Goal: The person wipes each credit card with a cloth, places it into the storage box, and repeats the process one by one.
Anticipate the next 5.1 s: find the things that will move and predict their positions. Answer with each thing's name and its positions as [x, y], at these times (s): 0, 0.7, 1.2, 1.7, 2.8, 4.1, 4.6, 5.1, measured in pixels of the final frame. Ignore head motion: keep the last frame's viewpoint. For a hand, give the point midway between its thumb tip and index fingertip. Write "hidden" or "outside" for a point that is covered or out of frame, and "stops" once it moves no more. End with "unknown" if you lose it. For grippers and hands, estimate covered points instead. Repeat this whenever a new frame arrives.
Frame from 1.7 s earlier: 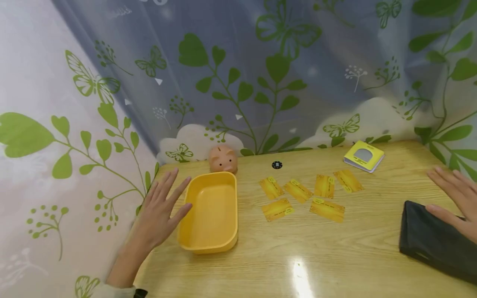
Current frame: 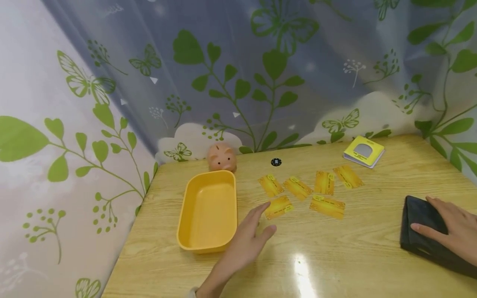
dark folded cloth: [437, 235] [437, 235] [437, 235] [437, 235] [439, 239] [434, 239] [396, 219] [352, 208]
yellow credit card: [278, 207] [278, 207] [278, 207] [278, 206] [279, 206] [281, 184] [290, 179] [300, 177]
left hand: [272, 208] [267, 201] [268, 204] [268, 203] [269, 205] [269, 186] [276, 181] [286, 178]
right hand: [415, 204] [408, 209] [408, 210] [407, 211] [401, 214] [399, 213] [367, 194] [335, 181]

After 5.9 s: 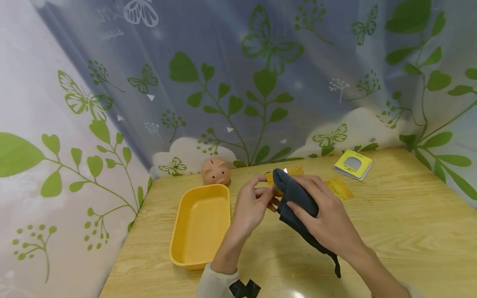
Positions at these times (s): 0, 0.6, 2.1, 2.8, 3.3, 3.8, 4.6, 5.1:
dark folded cloth: [301, 210] [294, 208] [314, 195] [292, 207] [308, 201] [321, 194] [291, 205] [301, 200]
yellow credit card: [282, 179] [284, 174] [279, 181] [287, 173] [277, 181] [276, 178] [286, 172] [272, 180]
left hand: [273, 182] [272, 181] [268, 181] [270, 183] [266, 181] [263, 179] [268, 182] [264, 180]
right hand: [286, 189] [278, 188] [298, 177] [276, 188] [293, 181] [306, 173] [277, 187] [286, 182]

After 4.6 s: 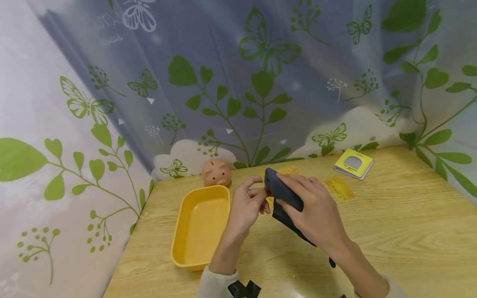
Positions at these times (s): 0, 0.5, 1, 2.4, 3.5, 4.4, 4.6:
dark folded cloth: [289, 205] [299, 200] [314, 197] [313, 191] [312, 191] [290, 206] [291, 206]
yellow credit card: [285, 172] [271, 180] [272, 180] [272, 179] [278, 182] [284, 175] [285, 175]
left hand: [267, 182] [263, 181] [257, 175] [265, 181] [266, 182] [270, 183] [270, 184]
right hand: [275, 187] [284, 182] [298, 175] [297, 173] [298, 172] [275, 189] [275, 189]

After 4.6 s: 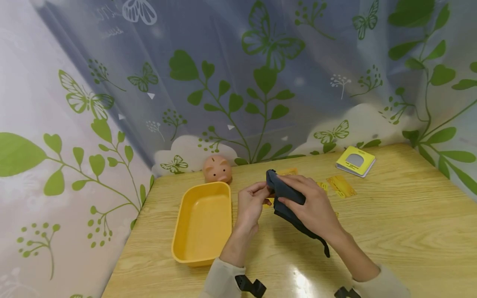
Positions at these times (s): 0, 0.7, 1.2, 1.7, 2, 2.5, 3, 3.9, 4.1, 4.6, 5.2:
dark folded cloth: [292, 204] [299, 201] [313, 194] [306, 191] [291, 204] [292, 204] [308, 196] [291, 204] [296, 203] [322, 193] [332, 188]
yellow credit card: [286, 173] [273, 180] [276, 178] [276, 179] [284, 172] [285, 173] [277, 180] [287, 172] [275, 179] [276, 178] [255, 180]
left hand: [272, 181] [269, 181] [266, 180] [266, 180] [269, 181] [270, 181] [267, 180] [271, 181] [269, 181] [263, 180] [243, 181]
right hand: [277, 187] [284, 183] [298, 176] [292, 175] [277, 187] [277, 186] [293, 178] [277, 187] [281, 184] [304, 173] [315, 166]

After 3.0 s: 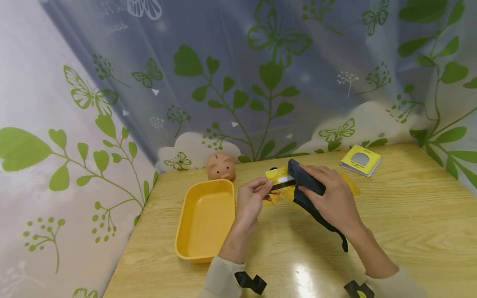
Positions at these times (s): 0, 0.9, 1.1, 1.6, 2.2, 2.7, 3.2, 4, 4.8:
dark folded cloth: [313, 195] [296, 203] [300, 202] [327, 192] [338, 187] [340, 190] [348, 196] [352, 203] [353, 202]
yellow credit card: [281, 178] [292, 171] [280, 177] [280, 176] [259, 179] [221, 186] [210, 194] [217, 207] [220, 210]
left hand: [271, 179] [275, 179] [274, 179] [267, 178] [247, 179] [210, 184] [199, 194] [207, 202] [211, 203]
right hand: [298, 176] [282, 185] [286, 183] [309, 172] [320, 165] [322, 168] [328, 174] [330, 181] [332, 181]

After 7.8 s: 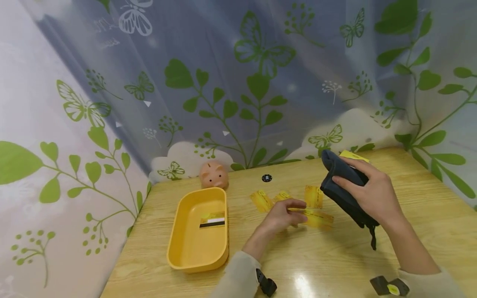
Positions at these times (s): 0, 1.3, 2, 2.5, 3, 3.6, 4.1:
dark folded cloth: [347, 189] hidden [349, 188] [346, 190] [330, 195] [294, 204] [288, 206]
yellow credit card: [317, 219] [316, 223] [313, 220] [303, 204] [287, 187] [269, 184] [285, 173]
left hand: [304, 208] [306, 217] [304, 215] [289, 203] [280, 189] [267, 183] [268, 182]

